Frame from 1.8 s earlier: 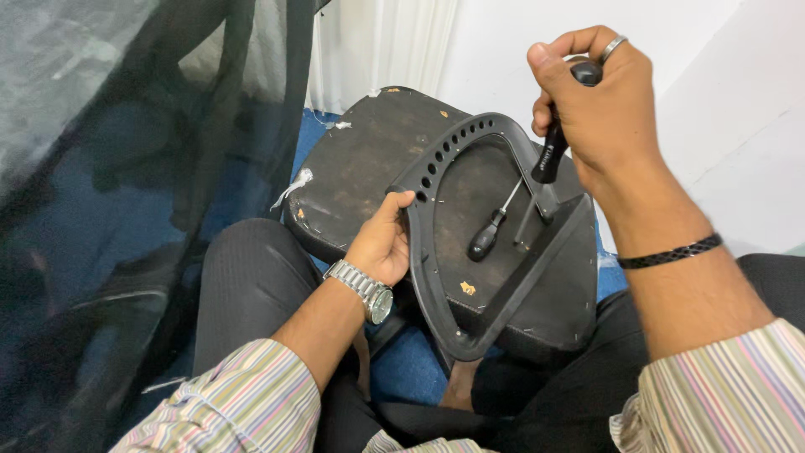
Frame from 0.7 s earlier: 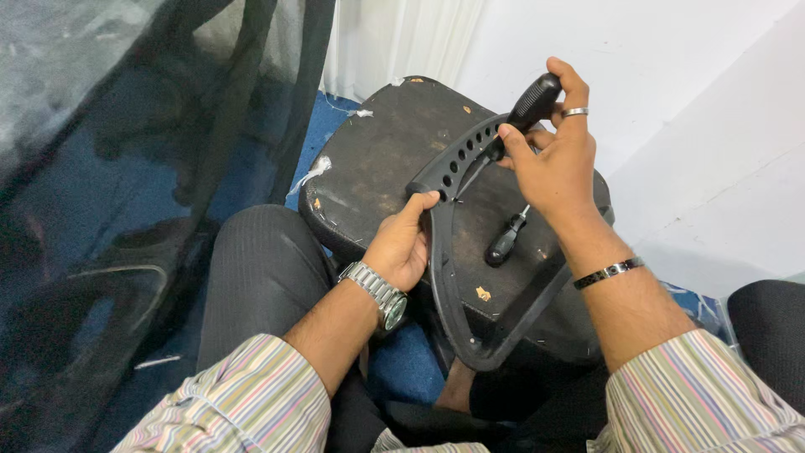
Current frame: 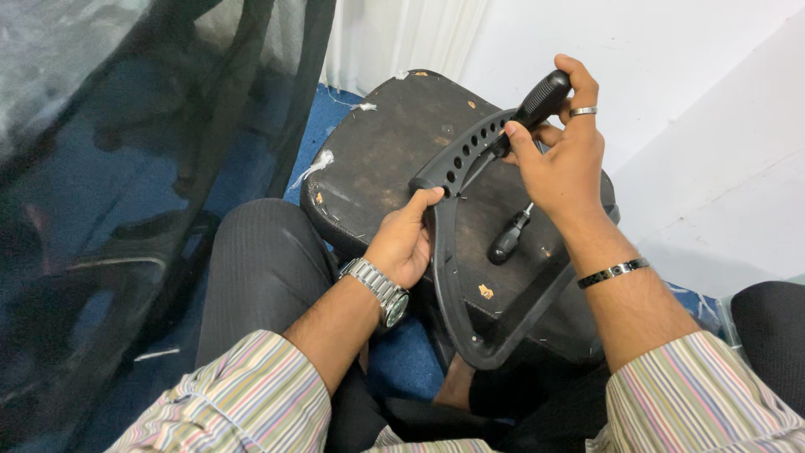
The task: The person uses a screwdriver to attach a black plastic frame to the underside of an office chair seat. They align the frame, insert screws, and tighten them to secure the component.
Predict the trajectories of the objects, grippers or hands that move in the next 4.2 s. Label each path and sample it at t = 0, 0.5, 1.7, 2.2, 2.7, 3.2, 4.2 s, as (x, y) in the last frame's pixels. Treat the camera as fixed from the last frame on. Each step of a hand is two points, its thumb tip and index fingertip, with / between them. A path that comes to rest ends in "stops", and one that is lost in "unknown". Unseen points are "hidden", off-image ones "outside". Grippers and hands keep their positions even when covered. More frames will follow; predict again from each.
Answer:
large screwdriver with ribbed black handle: (512, 132) (511, 131) (511, 133) (510, 132) (516, 155) (496, 151) (501, 138)
right hand: (513, 126)/(563, 58) (509, 129)/(556, 60) (532, 76)/(533, 64) (539, 86)/(539, 68) (520, 131)/(553, 144) (514, 156)/(501, 140) (477, 105)/(472, 102)

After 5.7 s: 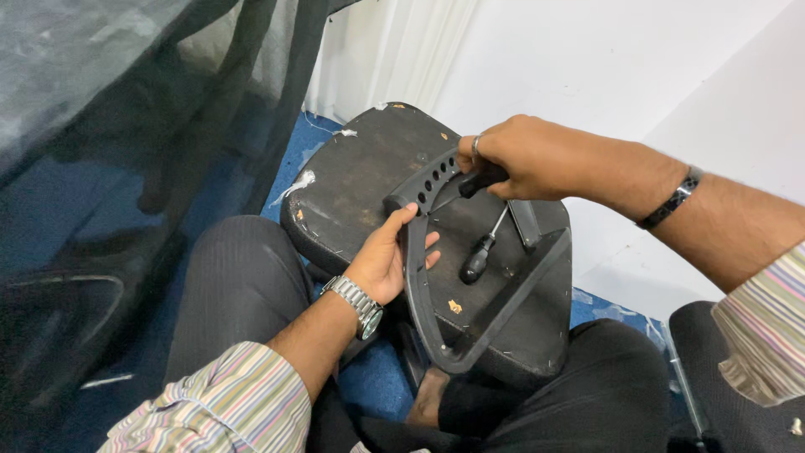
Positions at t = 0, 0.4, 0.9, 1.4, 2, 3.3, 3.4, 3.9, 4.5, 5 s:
large screwdriver with ribbed black handle: (473, 185) (479, 177) (460, 170) (472, 169) (474, 164) (480, 170) (473, 167) (497, 153) (452, 203) (442, 204)
left hand: (412, 208)/(422, 215) (424, 222)/(424, 217) stops
right hand: (489, 194)/(469, 168) (480, 138)/(503, 147) (452, 150)/(472, 141) (493, 159)/(481, 149) (476, 145)/(469, 131) (480, 150)/(464, 126) (467, 147)/(462, 133) (509, 130)/(513, 112) (436, 217)/(443, 210) (431, 217)/(442, 208)

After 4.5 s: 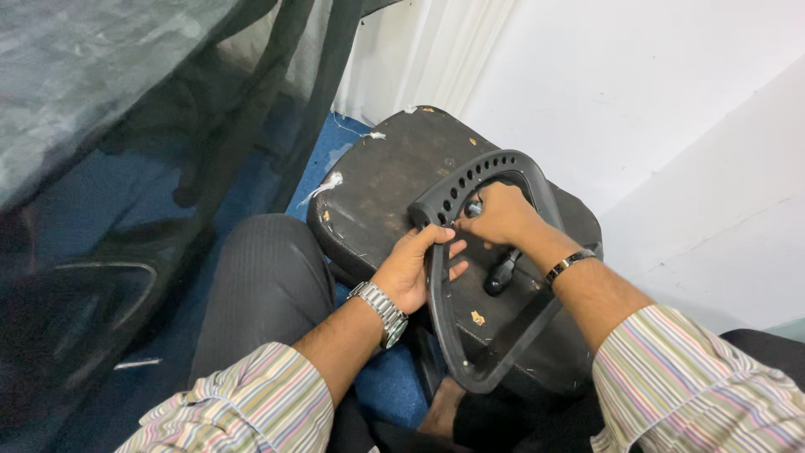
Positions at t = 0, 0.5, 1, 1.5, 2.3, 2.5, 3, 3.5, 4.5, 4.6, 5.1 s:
large screwdriver with ribbed black handle: (475, 209) (466, 210) (467, 206) (458, 207) (476, 200) (465, 200) (475, 200) (534, 156) (513, 161) (511, 161) (501, 159)
right hand: (459, 222)/(466, 215) (454, 222)/(465, 213) (454, 219)/(462, 215) (452, 220)/(466, 213) (459, 219)/(463, 219) (457, 215)/(469, 220) (462, 215)/(463, 210) (547, 118)/(572, 84) (527, 133)/(556, 104) (522, 134)/(550, 102) (513, 131)/(530, 92)

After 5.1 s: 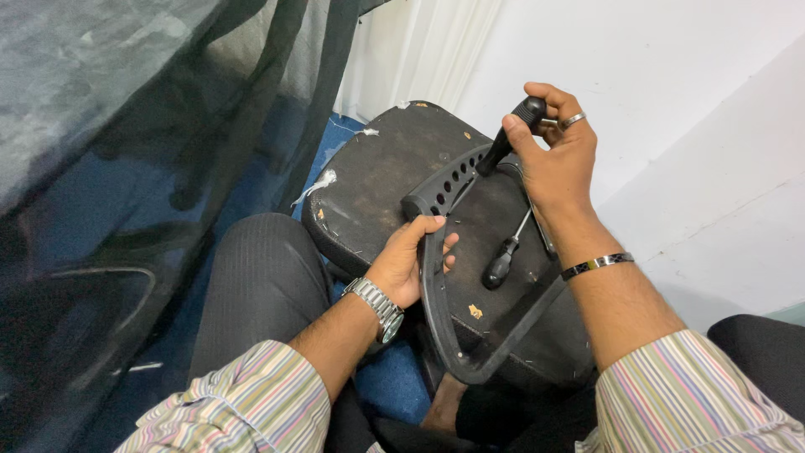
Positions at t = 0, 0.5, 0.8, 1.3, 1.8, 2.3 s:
right hand: (507, 125)/(523, 85) (508, 125)/(534, 90) (513, 127)/(522, 92) (532, 122)/(548, 83) (523, 128)/(536, 92) (528, 133)/(541, 97)

